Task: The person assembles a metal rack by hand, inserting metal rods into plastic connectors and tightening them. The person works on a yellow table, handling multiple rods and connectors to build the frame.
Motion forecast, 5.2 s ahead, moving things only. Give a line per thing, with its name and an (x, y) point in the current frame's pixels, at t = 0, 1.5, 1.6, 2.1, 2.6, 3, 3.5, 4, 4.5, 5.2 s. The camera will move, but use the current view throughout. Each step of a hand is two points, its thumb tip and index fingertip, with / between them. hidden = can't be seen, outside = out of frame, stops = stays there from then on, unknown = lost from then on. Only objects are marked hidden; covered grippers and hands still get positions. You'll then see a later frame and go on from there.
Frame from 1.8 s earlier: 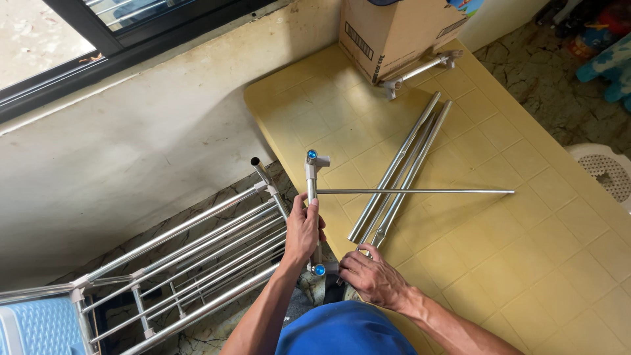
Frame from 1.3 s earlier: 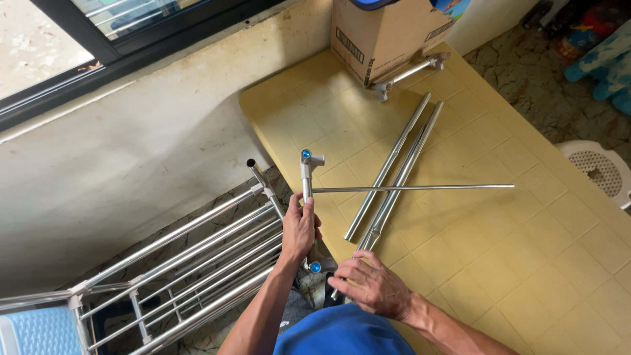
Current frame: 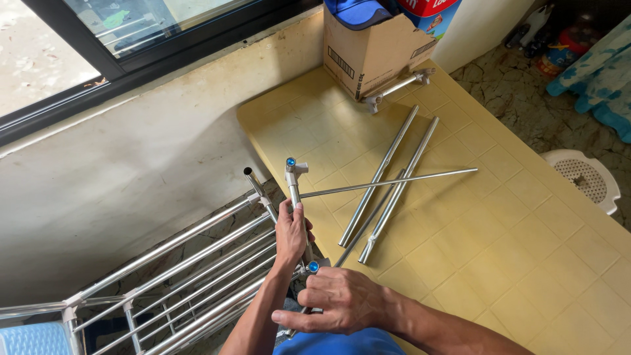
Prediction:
thin metal rod: (359, 237) (519, 301) (519, 300) (489, 324) (448, 301) (455, 294) (446, 253) (428, 249) (411, 236) (412, 218)
thick metal tube: (401, 188) (445, 209) (446, 207) (442, 204) (404, 197) (399, 195) stops
right hand: (301, 316)/(275, 318) (412, 255)/(419, 247) (417, 255)/(424, 247) (420, 245)/(435, 228) (378, 240)/(390, 222) (378, 232)/(380, 233) (345, 234)/(347, 233) (338, 238)/(338, 231) (327, 234)/(327, 226) (325, 232)/(328, 224)

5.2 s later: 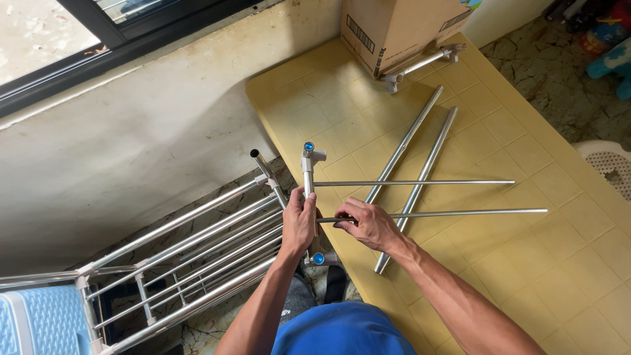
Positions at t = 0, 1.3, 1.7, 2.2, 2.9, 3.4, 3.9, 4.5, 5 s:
thin metal rod: (432, 215) (427, 210) (433, 208) (426, 205) (422, 202) (421, 199) (424, 195) (422, 196) (422, 203)

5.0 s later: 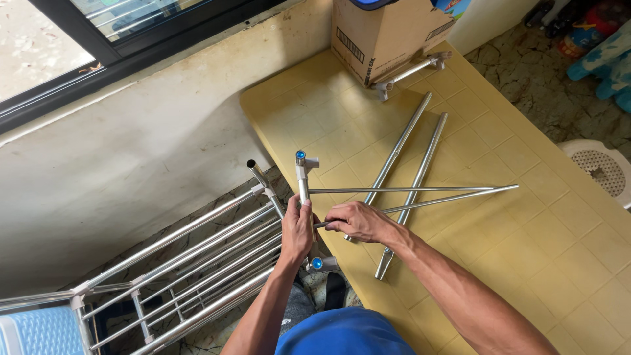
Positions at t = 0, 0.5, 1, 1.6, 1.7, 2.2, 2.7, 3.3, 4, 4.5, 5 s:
right hand: (328, 228)/(330, 223) (329, 235)/(333, 219) (330, 229)/(334, 220) (329, 229)/(331, 225) (330, 233)/(331, 222) (332, 236)/(334, 223) (334, 233)/(338, 221) (333, 227)/(336, 223) (336, 227)/(336, 221) (336, 227)/(336, 216) (389, 174)/(391, 174)

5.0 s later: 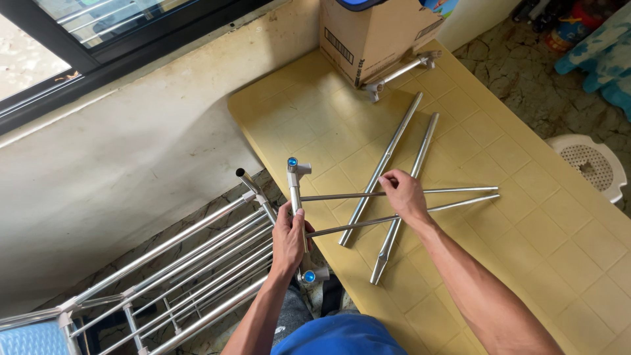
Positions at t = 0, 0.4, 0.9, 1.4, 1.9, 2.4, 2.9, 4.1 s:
short metal crossbar with blue-capped gray connectors and attached thin rod: (298, 216) (298, 220) (301, 223) (301, 217) (297, 209) (296, 208) (299, 209) (302, 200)
thick metal tube: (382, 168) (381, 168) (384, 168) (438, 124) (439, 167) (437, 249) (440, 282) (432, 279)
right hand: (380, 178)/(382, 178) (376, 180)/(379, 168) (376, 175)/(380, 168) (419, 131)/(424, 122) (438, 177)/(447, 158) (439, 259)/(443, 245) (430, 287)/(428, 268) (393, 278)/(389, 263)

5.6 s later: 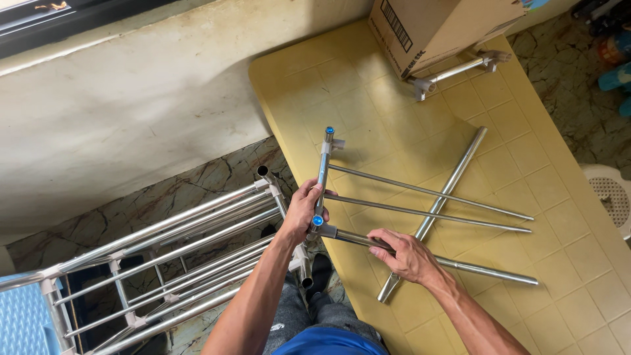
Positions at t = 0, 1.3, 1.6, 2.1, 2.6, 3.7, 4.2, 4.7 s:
thin metal rod: (428, 214) (430, 223) (428, 225) (434, 236) stops
thick metal tube: (434, 258) (445, 261) (445, 272) (448, 274) (447, 272) (441, 278) (444, 267) (442, 268)
left hand: (319, 185)/(325, 179) (319, 190)/(325, 183) (316, 193)/(321, 183) (319, 198)/(324, 187) (315, 198)/(321, 188) (317, 196)/(322, 187) stops
right hand: (372, 251)/(370, 237) (372, 254)/(369, 243) (365, 255)/(364, 246) (355, 263)/(359, 256) (352, 265)/(356, 251) (340, 257)/(342, 256) (344, 253)/(347, 249) (344, 258)/(349, 246)

